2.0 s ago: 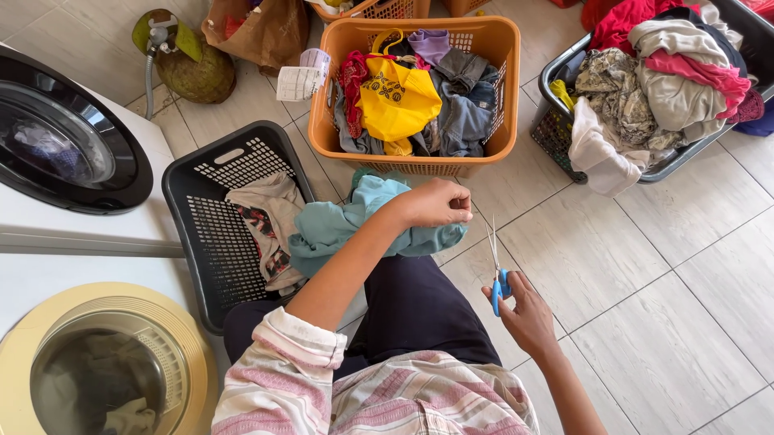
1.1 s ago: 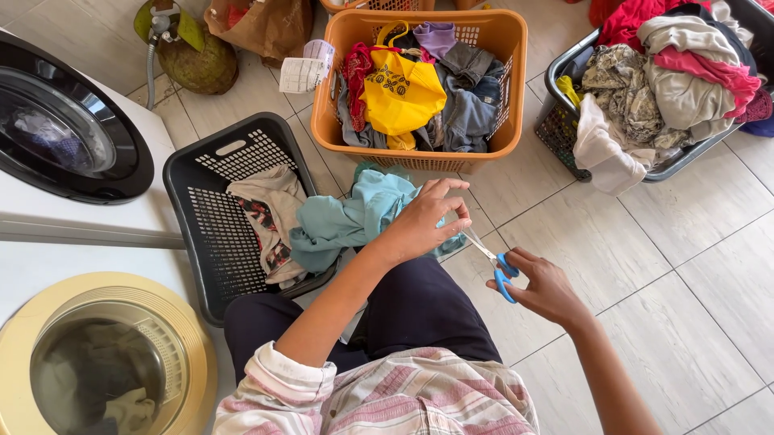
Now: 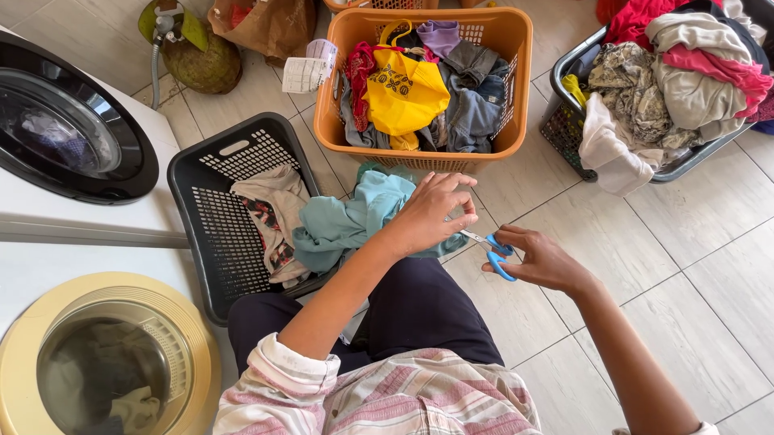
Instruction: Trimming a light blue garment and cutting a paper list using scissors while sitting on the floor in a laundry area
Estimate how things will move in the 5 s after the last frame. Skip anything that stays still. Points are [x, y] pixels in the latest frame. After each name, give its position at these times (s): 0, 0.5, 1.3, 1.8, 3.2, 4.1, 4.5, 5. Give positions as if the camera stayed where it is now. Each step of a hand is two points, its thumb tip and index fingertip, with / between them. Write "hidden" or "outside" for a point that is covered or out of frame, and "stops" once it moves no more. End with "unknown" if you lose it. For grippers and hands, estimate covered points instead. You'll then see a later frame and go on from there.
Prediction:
blue-handled scissors: [490, 248] [489, 248] [501, 249] [524, 275] [507, 255] [494, 244] [498, 243] [526, 256]
left hand: [473, 217]/[465, 218] [474, 218]/[466, 218] [486, 220]/[477, 220] [468, 224]/[450, 227] [463, 220]/[448, 222] [465, 217]/[451, 219] [477, 215]/[459, 215] [451, 216]/[438, 170]
right hand: [489, 265]/[495, 254] [487, 265]/[490, 257] [495, 263]/[504, 262] [517, 285]/[519, 294] [512, 279]/[519, 260] [498, 263]/[503, 250] [497, 258]/[505, 248] [479, 265]/[496, 246]

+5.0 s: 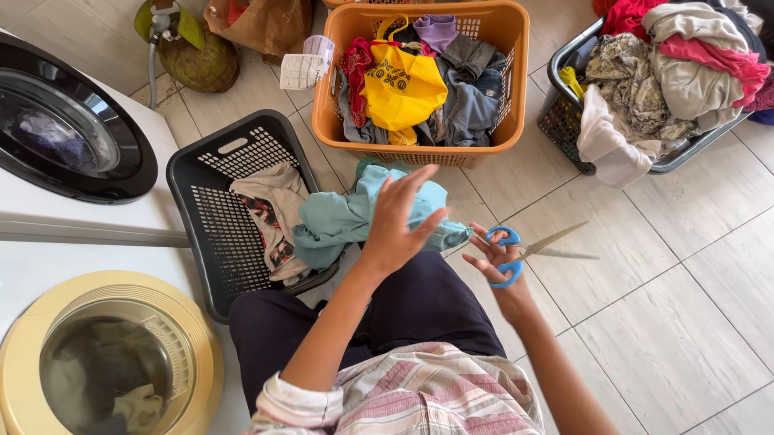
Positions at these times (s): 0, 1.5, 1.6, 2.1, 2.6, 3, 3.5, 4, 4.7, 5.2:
blue-handled scissors: [524, 253] [492, 232] [496, 235] [500, 239] [507, 241] [509, 242] [516, 247] [520, 246] [532, 244] [514, 267]
light blue garment: [363, 217] [372, 224] [353, 227] [367, 229] stops
left hand: [448, 213]/[434, 167] [445, 259]/[449, 222] [424, 234]/[408, 195] [438, 234]/[437, 228] [422, 192]/[423, 217] [448, 239]/[449, 235] [443, 242]/[445, 242] [440, 245]/[442, 242] [435, 245]/[435, 247] [448, 230]/[442, 233]
right hand: [477, 262]/[494, 242] [448, 239]/[467, 235] [456, 241]/[473, 239] [458, 244]/[474, 239] [465, 242]/[482, 241] [467, 241]/[489, 242] [477, 235]/[499, 243] [483, 240]/[505, 246] [506, 241]/[523, 248] [498, 279]/[530, 271]

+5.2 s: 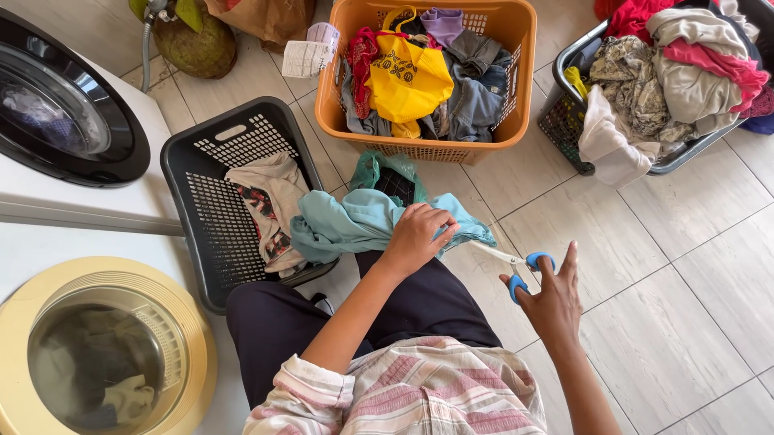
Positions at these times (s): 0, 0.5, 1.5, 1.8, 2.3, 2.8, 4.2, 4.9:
blue-handled scissors: [519, 265] [512, 266] [508, 266] [532, 265] [532, 265] [508, 275] [511, 259] [464, 267]
left hand: [457, 225]/[450, 228] [472, 225]/[468, 229] [489, 232]/[486, 236] [502, 236]/[508, 226] [466, 235]/[465, 236] [471, 236]/[467, 232] [472, 237]/[469, 233] [457, 227]/[455, 224]
right hand: [503, 276]/[535, 269] [516, 288]/[531, 279] [505, 282]/[519, 285] [516, 279]/[538, 291] [516, 276]/[537, 288] [507, 292]/[526, 289] [500, 273]/[523, 283] [473, 289]/[486, 273]

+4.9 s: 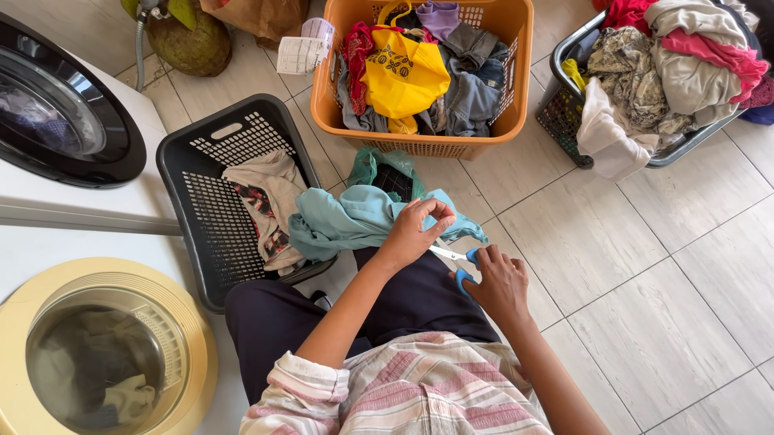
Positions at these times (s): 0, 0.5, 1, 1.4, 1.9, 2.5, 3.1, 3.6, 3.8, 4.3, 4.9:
blue-handled scissors: [461, 261] [458, 260] [491, 252] [527, 254] [496, 209] [494, 209] [497, 212] [500, 216] [503, 217] [514, 222] [531, 241]
light blue garment: [371, 217] [371, 217] [371, 218] [371, 217] [360, 215] [388, 236] [357, 231] stops
left hand: [452, 221]/[450, 218] [458, 219]/[456, 216] [486, 219]/[498, 218] [428, 247]/[431, 216] [392, 214]/[399, 210] [377, 230]/[391, 220] [402, 221]/[407, 226] [438, 228]/[435, 205] [444, 218]/[442, 214] [438, 207]/[433, 209] [463, 215]/[456, 216]
right hand: [470, 283]/[482, 267] [467, 277]/[478, 269] [472, 266]/[496, 272] [498, 249]/[499, 256] [455, 206]/[480, 202] [456, 207]/[469, 205] [457, 212]/[473, 205] [458, 218]/[474, 207] [459, 222]/[477, 209] [469, 224]/[488, 209] [504, 250]/[515, 255]

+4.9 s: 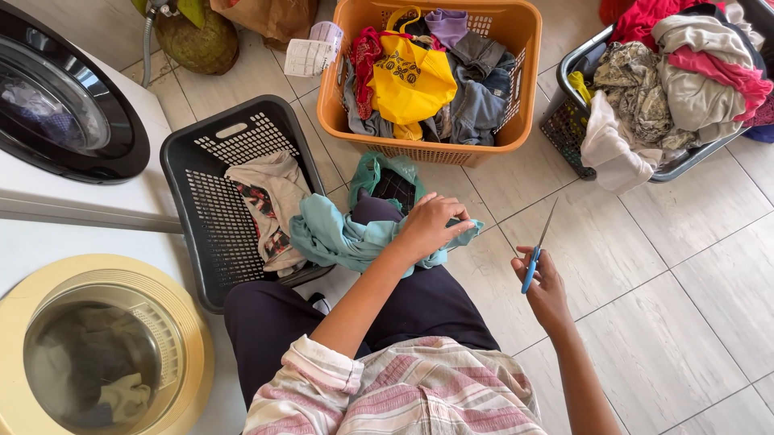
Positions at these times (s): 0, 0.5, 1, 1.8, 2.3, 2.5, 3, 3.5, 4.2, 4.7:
blue-handled scissors: [537, 253] [517, 256] [513, 248] [551, 253] [529, 232] [519, 225] [526, 225] [522, 213] [526, 207] [527, 206]
left hand: [471, 224]/[464, 224] [471, 211]/[464, 219] [478, 203]/[469, 212] [508, 256]/[515, 242] [473, 219]/[466, 220] [467, 210]/[464, 215] [466, 210]/[465, 208] [428, 246]/[436, 212] [463, 249]/[455, 249] [439, 246]/[445, 228]
right hand: [510, 260]/[520, 266] [501, 274]/[520, 272] [518, 274]/[531, 264] [536, 272]/[553, 283] [485, 237]/[500, 231] [472, 225]/[496, 216] [482, 223]/[507, 216] [481, 213]/[502, 210] [484, 207]/[504, 203] [485, 207]/[507, 203]

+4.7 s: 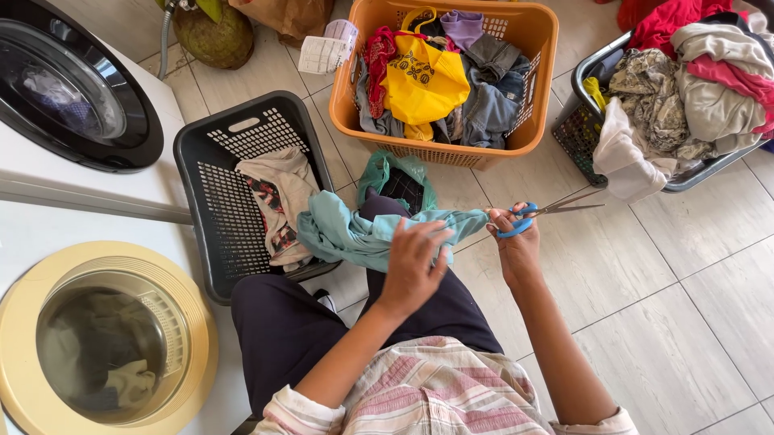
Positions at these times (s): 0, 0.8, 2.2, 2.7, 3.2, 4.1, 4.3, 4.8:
blue-handled scissors: [536, 213] [555, 287] [428, 286] [430, 273] [476, 267] [525, 251] [518, 251] [500, 250]
left hand: [446, 249]/[452, 231] [410, 233]/[403, 230] [397, 230]/[397, 234] [405, 231]/[402, 234] [409, 228]/[408, 231] [427, 226]/[423, 213] [420, 222]/[416, 216] [416, 211]/[411, 211]
right hand: [494, 211]/[516, 208] [539, 273]/[542, 284] [420, 295]/[426, 322] [423, 280]/[426, 306] [478, 295]/[495, 289] [512, 268]/[536, 275] [509, 269]/[530, 273] [503, 274]/[520, 268]

